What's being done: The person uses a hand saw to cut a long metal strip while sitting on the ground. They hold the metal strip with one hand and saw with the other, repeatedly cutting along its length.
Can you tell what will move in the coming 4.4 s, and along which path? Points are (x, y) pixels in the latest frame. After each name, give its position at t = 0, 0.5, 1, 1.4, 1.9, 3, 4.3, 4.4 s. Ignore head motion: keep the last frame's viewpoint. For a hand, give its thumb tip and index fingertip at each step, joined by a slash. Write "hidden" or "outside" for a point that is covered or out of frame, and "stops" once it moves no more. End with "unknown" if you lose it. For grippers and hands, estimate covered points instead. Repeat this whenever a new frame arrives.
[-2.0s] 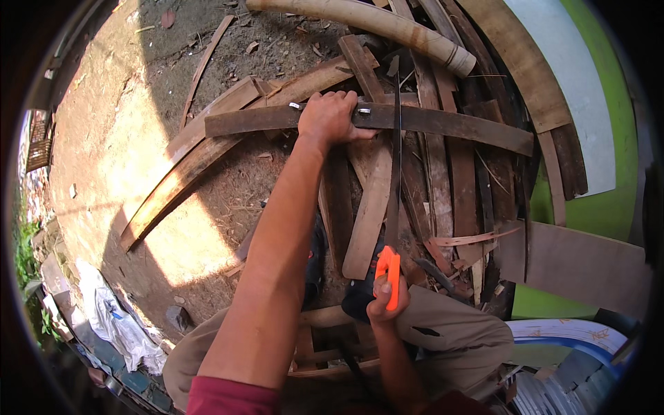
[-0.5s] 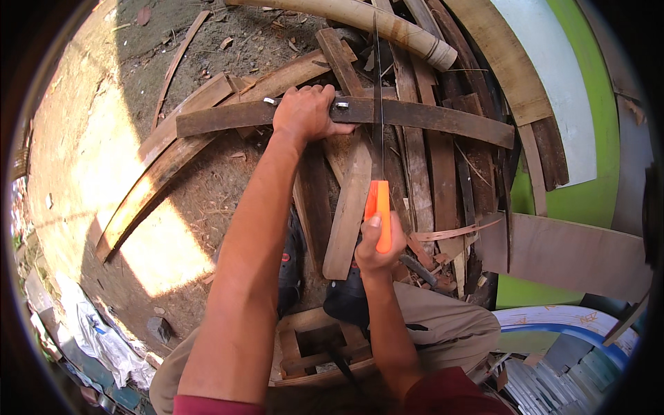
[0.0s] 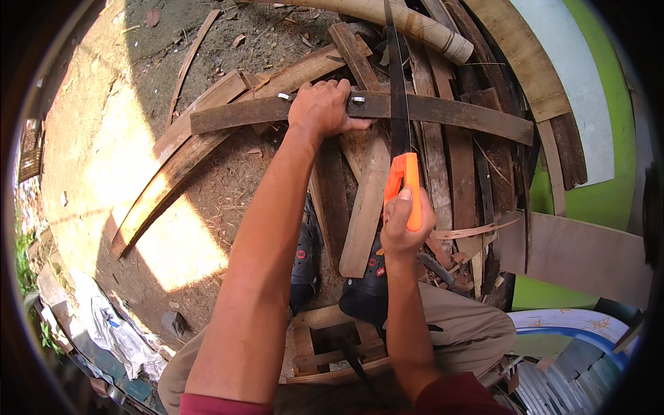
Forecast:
hand saw with orange handle: (400, 124) (399, 123) (406, 125) (404, 112) (411, 100) (393, 175) (388, 178) (393, 191)
right hand: (402, 192)/(397, 206) (398, 187)/(395, 200) (399, 199)/(396, 214) (398, 191)/(396, 205) (399, 177)/(395, 190) (380, 253)/(378, 248) (395, 235)/(388, 224) (394, 264)/(390, 244)

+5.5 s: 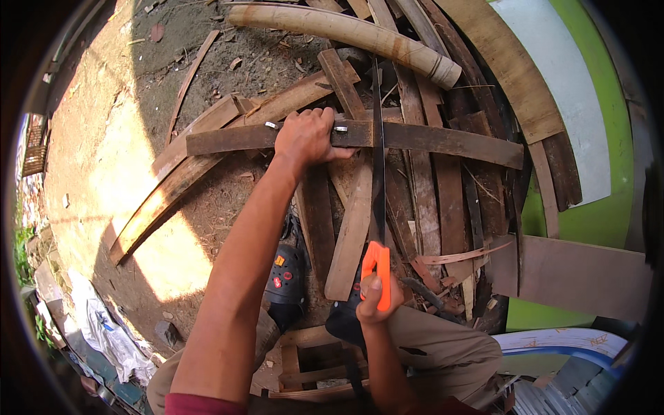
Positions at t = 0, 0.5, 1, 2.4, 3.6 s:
hand saw with orange handle: (379, 202) (449, 178) (428, 182) stops
small wooden stool: (320, 371) (320, 371) (320, 371) (330, 382) (323, 377)
left hand: (348, 150)/(323, 122) (349, 142)/(327, 105) (319, 277)/(304, 262) (331, 352)/(324, 347) (318, 354)/(311, 363)
right hand: (375, 279)/(370, 283) (393, 221)/(410, 221) (367, 235)/(385, 217) (347, 345)/(354, 342) (327, 386)/(339, 364)

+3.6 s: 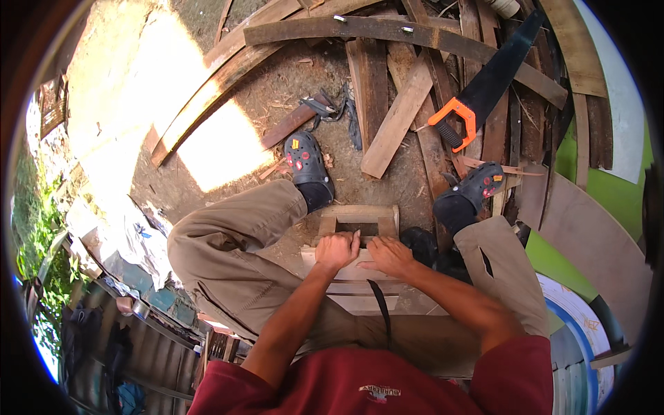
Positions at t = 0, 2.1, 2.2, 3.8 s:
hand saw with orange handle: (486, 89) (486, 89) (486, 89) (483, 166)
small wooden stool: (358, 259) (373, 222) (373, 220) (368, 234)
left hand: (358, 234)/(349, 243) (374, 200)/(361, 198) (375, 199)/(360, 197) (383, 88)/(368, 71)
right hand: (361, 268)/(374, 248) (405, 166)/(415, 164) (411, 162)/(421, 156) (446, 215)/(446, 208)

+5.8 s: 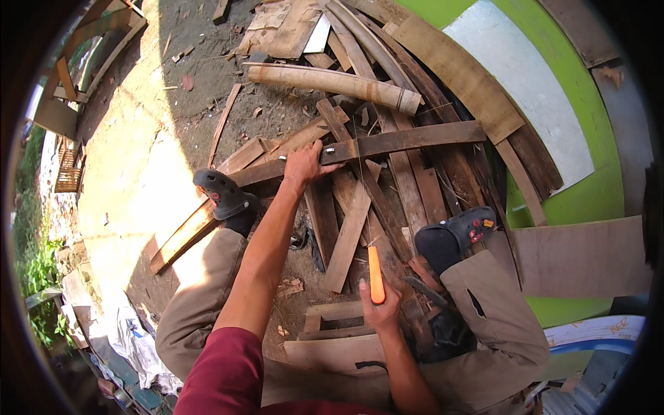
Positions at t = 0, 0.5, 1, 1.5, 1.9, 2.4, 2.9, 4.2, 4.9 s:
hand saw with orange handle: (370, 226) (358, 222) (360, 229) (360, 226) (361, 230) (363, 222) (361, 226) (352, 152) (361, 94)
thick bamboo pole: (337, 83) (337, 83) (337, 83) (337, 83) (337, 83) (337, 83) (337, 83) (337, 83) (319, 55)
right hand: (361, 283)/(369, 287) (364, 282)/(369, 288) (368, 290)/(373, 277) (366, 283)/(369, 284) (367, 280)/(368, 283) (373, 275)/(372, 267) (375, 280)/(374, 287) (361, 214)/(361, 221) (365, 158)/(368, 170)

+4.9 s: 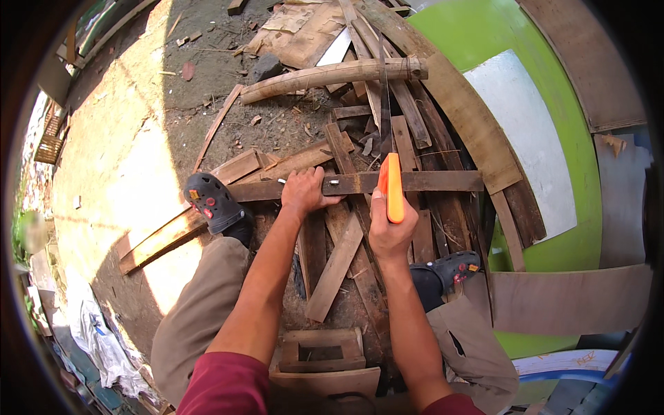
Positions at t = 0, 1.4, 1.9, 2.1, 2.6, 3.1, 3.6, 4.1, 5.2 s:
hand saw with orange handle: (387, 135) (387, 187) (360, 234) (361, 246) (365, 245) (366, 247) (361, 231) (364, 211) (360, 206)
thick bamboo pole: (334, 74) (313, 64) stops
right hand: (375, 199)/(375, 211) (382, 242)/(381, 240) (352, 292)/(352, 294) (353, 296)/(355, 302) (359, 298)/(358, 291) (362, 295)/(362, 282) (360, 279)/(359, 270) (359, 268)/(359, 261) (356, 265)/(358, 274)

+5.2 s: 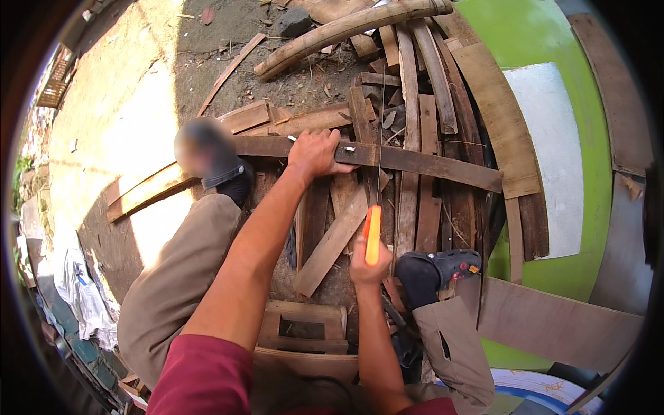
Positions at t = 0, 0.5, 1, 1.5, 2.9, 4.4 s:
hand saw with orange handle: (376, 182) (372, 209) (368, 237) (410, 294) (384, 278) (380, 263)
narrow brown wooden batten: (370, 177) (370, 177) (370, 177) (370, 177) (372, 183) (394, 187)
left hand: (353, 170)/(331, 142) (351, 172)/(329, 145) (350, 172)/(329, 145) (345, 164)/(327, 137) (348, 119)/(334, 132) (348, 131)/(338, 134)
right hand: (360, 244)/(359, 255) (357, 268)/(356, 278) (351, 295)/(352, 298) (385, 349)/(386, 356) (352, 336)/(359, 335) (354, 326)/(368, 316)

